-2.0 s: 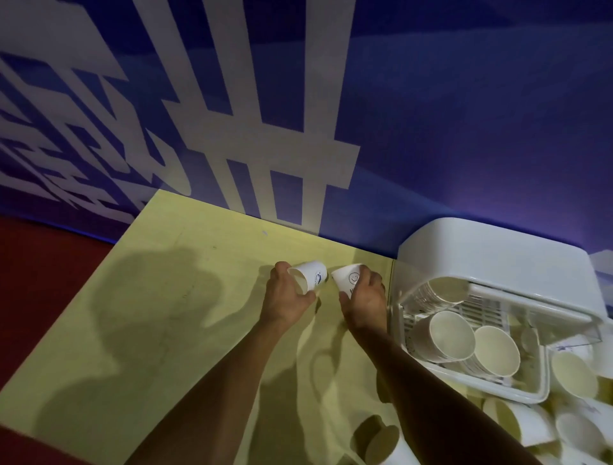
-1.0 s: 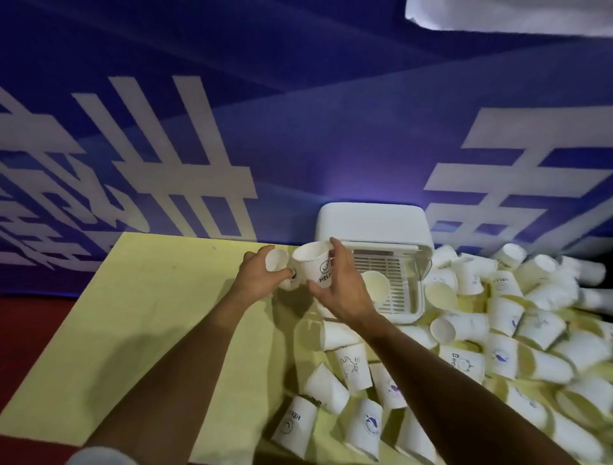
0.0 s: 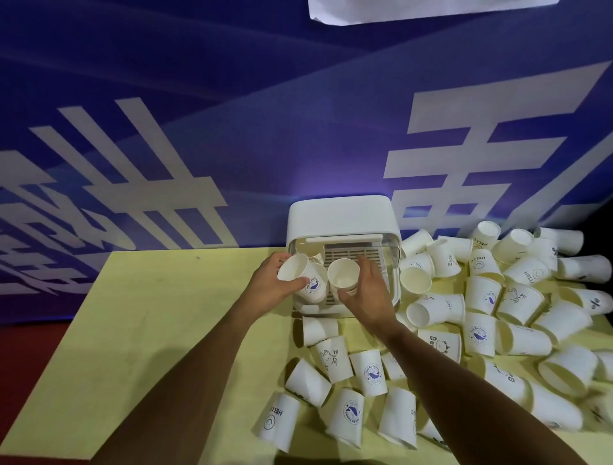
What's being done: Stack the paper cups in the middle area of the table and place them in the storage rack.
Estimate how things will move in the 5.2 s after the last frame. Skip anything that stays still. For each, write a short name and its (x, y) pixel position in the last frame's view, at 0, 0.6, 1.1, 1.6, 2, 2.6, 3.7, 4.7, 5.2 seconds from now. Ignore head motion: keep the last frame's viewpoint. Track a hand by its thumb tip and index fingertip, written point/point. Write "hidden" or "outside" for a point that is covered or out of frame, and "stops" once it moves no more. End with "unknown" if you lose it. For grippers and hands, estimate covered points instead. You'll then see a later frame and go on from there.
white paper cup with blue whale logo: (302, 276) (340, 282) (361, 272) (345, 276) (344, 277) (342, 255) stops
stack of white paper cups: (344, 284) (344, 284) (344, 284) (344, 284) (343, 285) (342, 262) stops
white paper cup with black drawing: (333, 360) (333, 360) (333, 360) (333, 360) (333, 360) (333, 360) (333, 360) (328, 349) (345, 320)
white paper cup with percent sign: (308, 383) (308, 383) (308, 383) (308, 383) (308, 383) (308, 383) (308, 383) (307, 374) (308, 366)
left hand: (307, 280)/(294, 258) (351, 289)/(335, 263) (336, 309)/(321, 292) (318, 319)/(307, 308) (313, 323)/(304, 313) (312, 321)/(304, 311) (301, 358)/(288, 351) (307, 390)/(295, 354) (309, 379)/(292, 349)
right hand: (336, 290)/(356, 257) (334, 296)/(346, 268) (347, 286)/(369, 254) (333, 288)/(360, 252) (333, 296)/(358, 263) (329, 272)/(352, 246) (329, 349)/(343, 326) (320, 361)/(336, 332) (339, 329)/(362, 297)

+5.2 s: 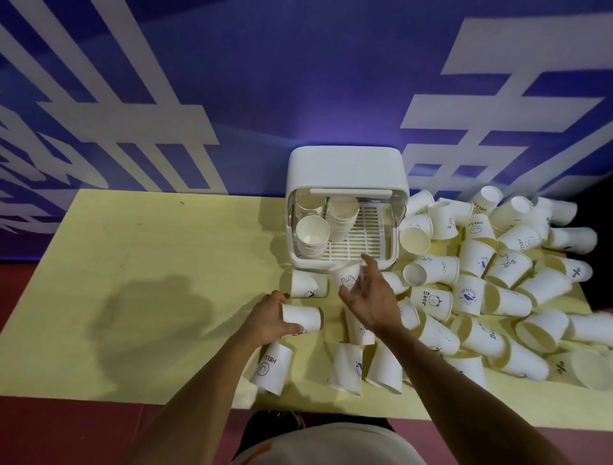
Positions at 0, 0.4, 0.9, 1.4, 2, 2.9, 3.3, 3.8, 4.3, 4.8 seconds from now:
white paper cup with black drawing: (347, 276) (350, 235) (344, 239) (344, 243) (345, 245) (345, 245) hidden hidden hidden hidden
white paper cup with percent sign: (301, 318) (295, 307) (295, 305) (297, 301) (313, 284) (360, 231) (344, 241) stops
left hand: (303, 331)/(286, 302) (297, 314)/(274, 291) (296, 305)/(277, 284) (303, 301)/(284, 280) (316, 283)/(298, 269) (323, 284)/(300, 269) (307, 284)/(289, 270) (304, 287)/(285, 276) (303, 301)/(283, 285) (293, 340)/(273, 322)
right hand: (339, 285)/(363, 255) (340, 249)/(361, 222) (333, 257)/(354, 227) (332, 259)/(353, 231) (341, 278)/(341, 257) (349, 246)/(367, 222) (332, 255)/(354, 225) (331, 251)/(350, 226) (322, 278)/(329, 256) (306, 309)/(311, 282)

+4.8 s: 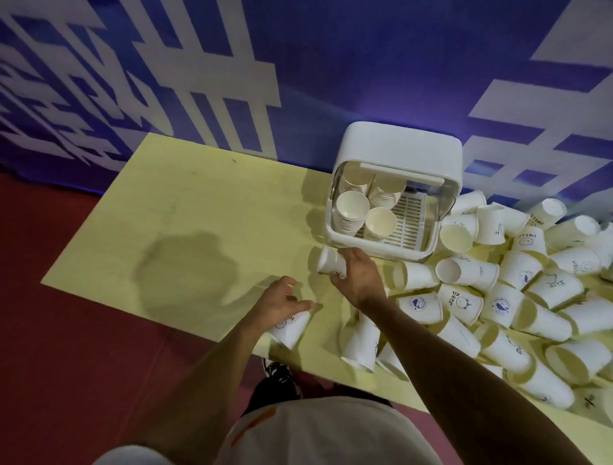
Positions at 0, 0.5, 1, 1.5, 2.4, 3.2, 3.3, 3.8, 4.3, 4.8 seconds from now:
white paper cup with small black print: (332, 262) (327, 261) (322, 264) (370, 237) (389, 205) (385, 222) (385, 222) (385, 222) (385, 222) hidden
white paper cup with HELLO smiley: (290, 327) (293, 326) (294, 312) (321, 278) (330, 263) (355, 253) (360, 251) (377, 250) (408, 225) (390, 222)
left hand: (314, 304)/(297, 284) (305, 326)/(286, 298) (303, 311)/(290, 295) (328, 276)/(313, 257) (329, 258)/(320, 249) (352, 247)/(341, 243) (355, 246)/(343, 242) (369, 250)/(365, 244) (370, 253)/(364, 247) (361, 255)/(355, 250)
right hand: (331, 278)/(341, 255) (336, 280)/(336, 246) (324, 284)/(332, 262) (358, 255)/(375, 232) (374, 219)/(399, 194) (385, 246)/(398, 241) (385, 246)/(395, 244) (392, 238)/(398, 240) (407, 224)/(424, 219) (379, 232)/(406, 204)

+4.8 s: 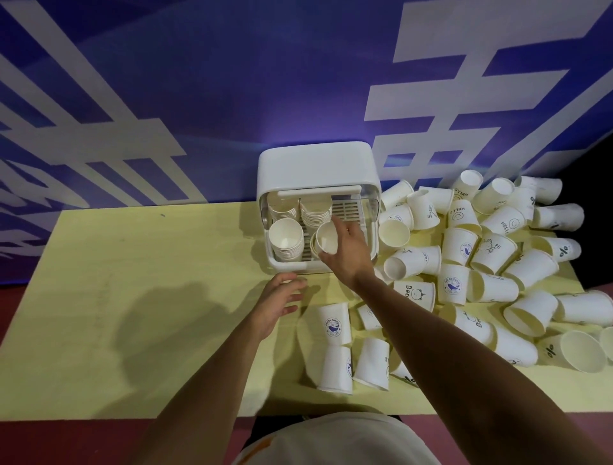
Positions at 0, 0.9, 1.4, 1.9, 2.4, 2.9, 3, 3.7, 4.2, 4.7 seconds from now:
white paper cup with handle: (365, 283) (365, 283) (365, 283) (366, 283) (357, 284) (348, 290) (346, 290) (326, 232) (321, 234) (320, 242)
white paper cup with blue whale logo: (334, 323) (334, 323) (334, 323) (336, 322) (317, 311) (309, 305) (306, 305) (294, 297) (285, 298) (298, 293)
left hand: (306, 281)/(301, 276) (309, 290)/(303, 286) (344, 318)/(320, 301) (346, 318)/(320, 300) (322, 309)/(299, 294) (311, 303)/(287, 288) (309, 302)/(285, 288) (302, 296)/(280, 280) (292, 299)/(277, 286) (307, 297)/(290, 276)
right hand: (318, 252)/(336, 217) (323, 253)/(340, 226) (356, 278)/(361, 258) (371, 301)/(370, 278) (364, 297)/(358, 278) (350, 302)/(344, 276) (346, 304)/(344, 275) (317, 243)/(337, 214) (312, 246)/(332, 219) (325, 255)/(337, 238)

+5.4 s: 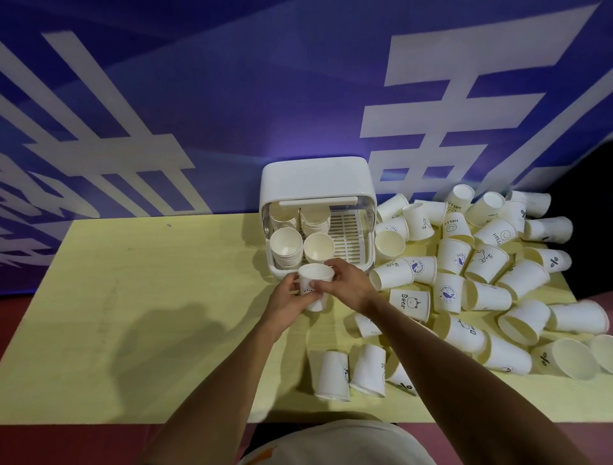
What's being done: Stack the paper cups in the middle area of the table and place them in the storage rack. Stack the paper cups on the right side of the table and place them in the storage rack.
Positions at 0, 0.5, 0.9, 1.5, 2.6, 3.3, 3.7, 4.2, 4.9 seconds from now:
white paper cup with blue whale logo: (315, 285) (324, 246) (317, 241) (320, 248) stops
white paper cup with blue whale logo: (368, 324) (368, 324) (368, 324) (368, 324) (372, 325) (362, 318) (359, 289) (360, 260) (358, 251)
white paper cup with blue whale logo: (332, 375) (332, 375) (332, 375) (332, 375) (334, 376) (330, 367) (327, 327) (318, 309) (314, 300)
left hand: (322, 292)/(312, 275) (320, 308)/(301, 293) (312, 318)/(295, 304) (329, 333)/(310, 320) (350, 363)/(332, 340) (341, 352)/(326, 336) (328, 309)/(311, 304) (307, 298)/(301, 296) (303, 297)/(295, 296)
right hand: (311, 283)/(321, 266) (321, 251)/(337, 230) (316, 252)/(335, 224) (332, 273)/(345, 253) (372, 333)/(361, 302) (365, 330)/(353, 301) (347, 294)/(359, 266) (357, 262)/(376, 258) (354, 255)/(374, 257)

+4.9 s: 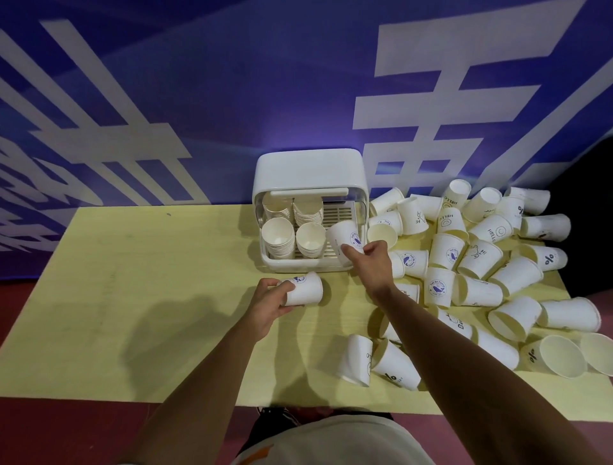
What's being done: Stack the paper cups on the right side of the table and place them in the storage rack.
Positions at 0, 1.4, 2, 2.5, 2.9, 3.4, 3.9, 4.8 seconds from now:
white paper cup with blue whale logo: (347, 242) (311, 237) stops
white paper cup with blue whale logo: (303, 290) (295, 286) (330, 279) (355, 232) (343, 235) (340, 237) (346, 241) (351, 243)
left hand: (292, 286)/(285, 285) (287, 290)/(280, 293) (322, 291)/(320, 284) (336, 291)/(327, 285) (320, 290)/(314, 284) (314, 288)/(307, 283) (320, 294)/(314, 289) (375, 343)/(361, 321)
right hand: (342, 245)/(363, 249) (323, 247)/(334, 239) (329, 263)/(345, 260) (344, 240)/(366, 215) (336, 252)/(349, 221) (341, 255)/(349, 223) (344, 256)/(354, 230) (399, 300)/(407, 283)

